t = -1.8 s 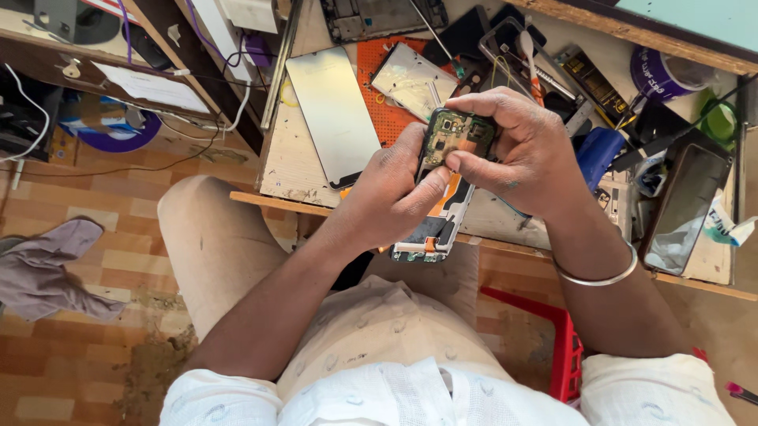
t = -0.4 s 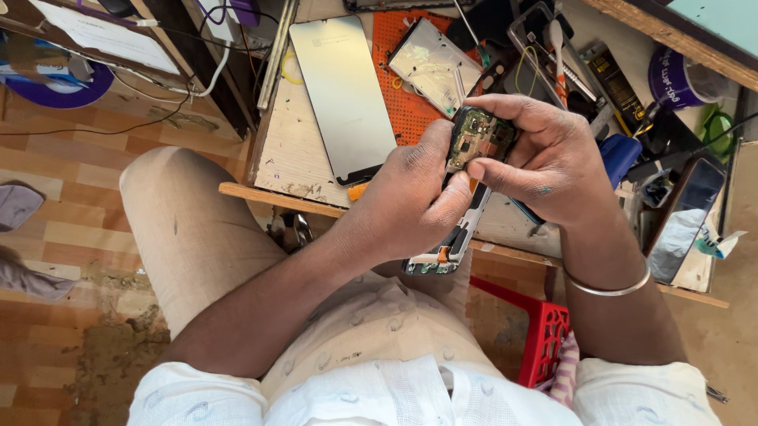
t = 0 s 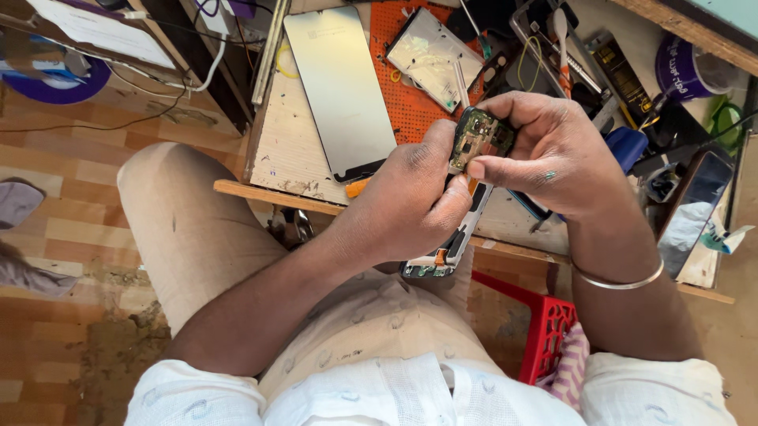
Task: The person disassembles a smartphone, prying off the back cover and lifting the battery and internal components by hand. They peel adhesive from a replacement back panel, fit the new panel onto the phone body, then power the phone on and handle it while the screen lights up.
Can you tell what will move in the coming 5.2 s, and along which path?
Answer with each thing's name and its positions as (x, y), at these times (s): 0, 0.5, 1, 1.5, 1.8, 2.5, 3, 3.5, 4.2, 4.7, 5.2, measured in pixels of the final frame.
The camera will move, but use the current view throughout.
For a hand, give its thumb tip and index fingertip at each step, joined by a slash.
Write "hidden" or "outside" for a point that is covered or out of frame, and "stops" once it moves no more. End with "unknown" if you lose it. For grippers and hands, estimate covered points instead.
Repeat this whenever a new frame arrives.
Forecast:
opened smartphone body with exposed circuit board: (464, 195) (483, 198) (478, 201) (457, 169) (464, 161) (466, 165) (458, 163) (457, 163) (459, 165) (465, 164) (473, 158)
left hand: (458, 179)/(454, 156) (484, 182)/(486, 161) (476, 177)/(476, 162) (439, 137)/(452, 98) (440, 137)/(452, 98) (448, 146)/(446, 112) (441, 147)/(437, 112) (439, 143)/(438, 109) (439, 144)/(441, 109) (452, 150)/(453, 109) (464, 168)/(454, 82)
right hand: (476, 170)/(470, 123) (504, 179)/(482, 128) (501, 178)/(483, 118) (474, 207)/(475, 111) (480, 202)/(486, 117) (483, 200)/(490, 103) (476, 199)/(486, 106) (474, 200)/(482, 111) (478, 196)/(481, 109) (478, 161)/(463, 127) (478, 148)/(465, 116)

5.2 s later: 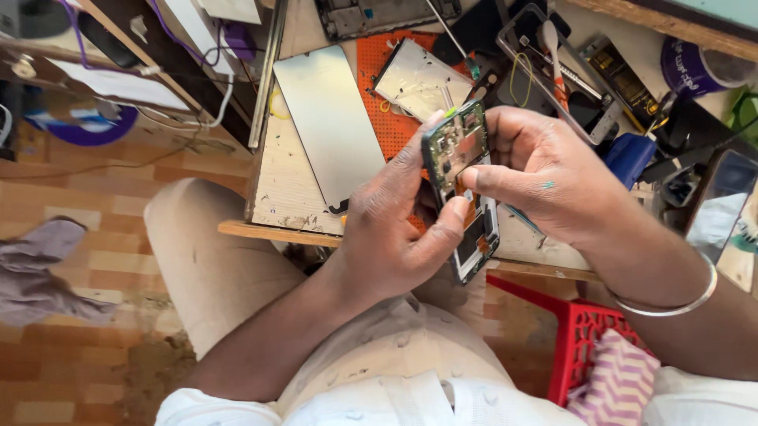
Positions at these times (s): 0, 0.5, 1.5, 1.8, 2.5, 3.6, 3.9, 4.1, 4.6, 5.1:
opened smartphone body with exposed circuit board: (463, 189) (454, 165) (457, 177) (458, 182) (454, 176) (444, 173) (446, 180) (451, 180) (463, 188) (468, 199)
left hand: (453, 201)/(434, 120) (453, 177)/(414, 76) (450, 164)/(421, 90) (444, 159)/(417, 94) (439, 154)/(410, 92) (443, 162)/(408, 94) (437, 155)/(417, 93) (425, 152)/(419, 93) (445, 178)/(432, 120) (460, 195)/(441, 123)
right hand: (468, 178)/(455, 145) (454, 154)/(452, 130) (456, 159)/(455, 136) (464, 150)/(451, 132) (462, 159)/(450, 126) (451, 167)/(441, 134) (457, 166)/(449, 138) (460, 151)/(466, 108) (464, 171)/(466, 105) (472, 183)/(474, 113)

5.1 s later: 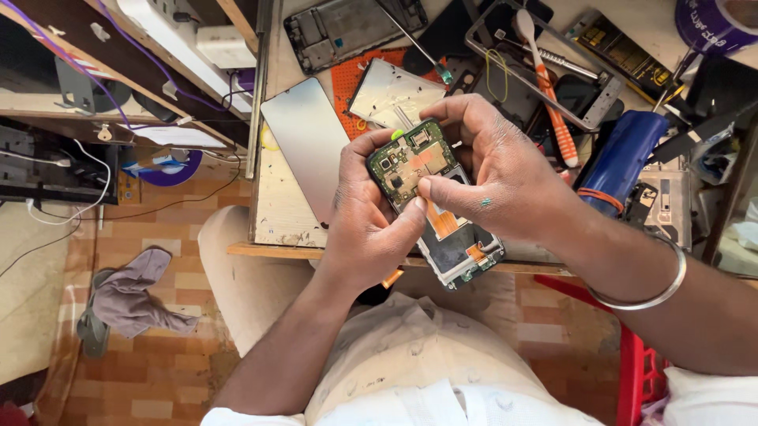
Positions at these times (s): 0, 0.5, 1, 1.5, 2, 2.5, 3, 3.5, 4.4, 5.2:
opened smartphone body with exposed circuit board: (436, 204) (442, 217) (376, 253) (270, 293) (302, 259) (280, 272) (297, 376) stops
flat silver-white phone battery: (396, 96) (396, 96) (396, 96) (396, 96) (396, 98) (411, 61) (421, 108) (434, 89) (455, 77) (443, 65)
left hand: (419, 202)/(392, 134) (419, 208)/(395, 141) (377, 188)/(348, 140) (285, 167)/(271, 126) (308, 128)/(324, 97) (293, 118)/(287, 82) (377, 127)/(402, 132) (382, 139)/(391, 133) (424, 99)/(429, 90) (403, 115)/(392, 103)
right hand: (425, 190)/(423, 119) (429, 195)/(417, 137) (498, 91)/(501, 60) (414, 168)/(426, 110) (398, 168)/(398, 73) (411, 101)/(420, 63) (420, 123)/(416, 100) (433, 98)/(438, 92) (470, 72)/(479, 69) (442, 90)/(450, 89)

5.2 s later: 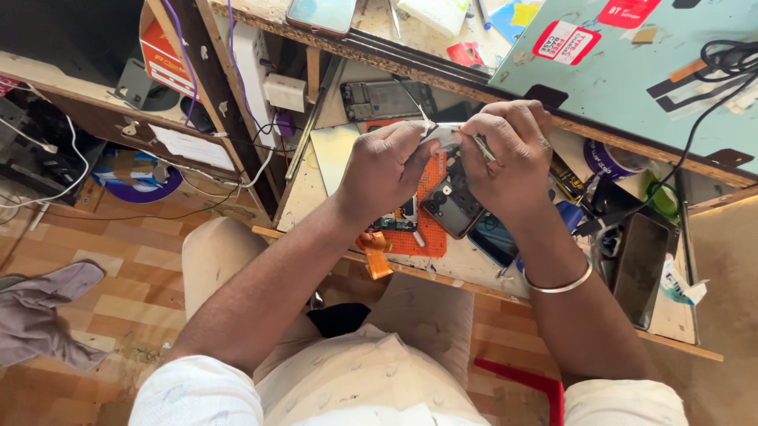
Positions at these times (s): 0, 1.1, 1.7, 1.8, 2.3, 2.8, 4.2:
flat silver-white phone battery: (448, 135) (446, 125) (449, 112) (456, 103) (448, 136) (444, 169) (452, 144)
left hand: (436, 141)/(431, 132) (430, 149)/(441, 140) (428, 135)/(410, 91) (422, 130)/(423, 108) (420, 131)/(414, 137) (431, 160)/(433, 147) (423, 125)/(428, 147)
right hand: (460, 133)/(468, 130) (448, 162)/(466, 142) (466, 131)/(466, 126) (469, 124)/(462, 120) (486, 149)/(444, 141) (458, 130)/(445, 148) (495, 100)/(468, 124)

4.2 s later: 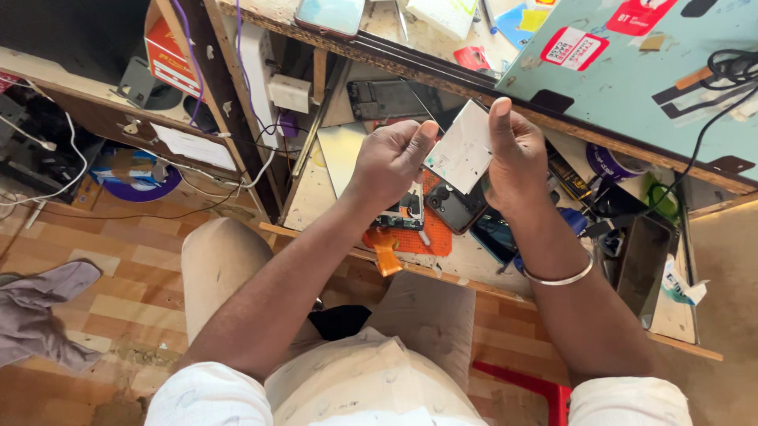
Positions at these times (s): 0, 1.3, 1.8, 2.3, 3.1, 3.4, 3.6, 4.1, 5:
flat silver-white phone battery: (463, 147) (448, 123) (450, 130) (434, 121) (433, 134) (431, 137) (437, 141) (451, 140) (445, 152)
clear adhesive film: hidden hidden hidden (445, 136) (440, 139) (434, 137) (441, 141) (483, 110) (518, 135)
left hand: (434, 127)/(438, 150) (440, 144)/(423, 150) (442, 152)/(425, 155) (418, 129)/(412, 136) (439, 147)/(441, 139) (431, 135)/(444, 137) (445, 152)/(452, 155) (450, 154)/(452, 160) (437, 160)/(443, 143)
right hand: (506, 104)/(478, 127) (450, 147)/(462, 139) (454, 152)/(465, 148) (447, 154)/(463, 129) (461, 135)/(472, 135) (439, 149)/(455, 130) (457, 137)/(470, 137) (496, 109)/(500, 119) (524, 99)/(514, 116)

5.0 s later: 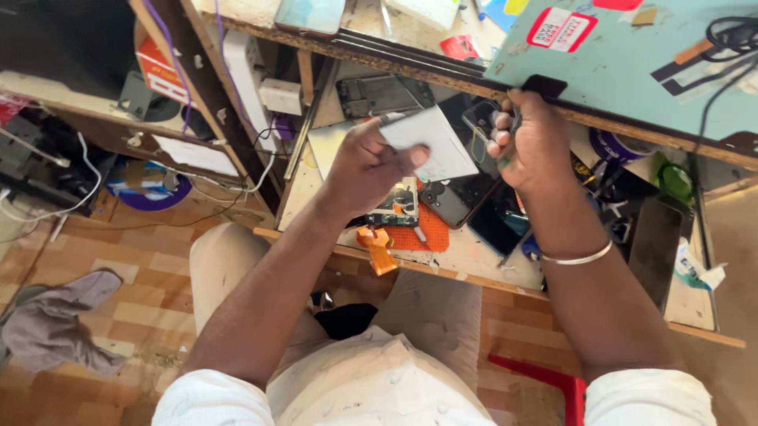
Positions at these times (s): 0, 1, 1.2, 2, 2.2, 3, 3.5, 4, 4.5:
opened smartphone body with exposed circuit board: (396, 199) (396, 199) (396, 199) (396, 199) (396, 199) (396, 199) (403, 175) (361, 146) (363, 138)
flat silver-white phone battery: (429, 144) (399, 110) (399, 112) (491, 118) (497, 122) (439, 148) (446, 159) (422, 168) (406, 174)
clear adhesive film: (512, 121) (455, 135) (453, 116) hidden hidden hidden hidden hidden hidden
left hand: (421, 153)/(428, 135) (395, 110)/(402, 112) (399, 110)/(403, 112) (405, 123)/(378, 124) (404, 193)/(385, 177) (328, 170)/(319, 132) (384, 187)/(371, 164) (377, 172)/(360, 152) (387, 177)/(365, 152)
right hand: (515, 83)/(506, 101) (446, 153)/(488, 153) (472, 144)/(464, 119) (476, 129)/(457, 119) (490, 120)/(464, 108) (429, 165)/(429, 155) (433, 157)/(422, 155) (408, 186)/(416, 150) (408, 194)/(399, 148)

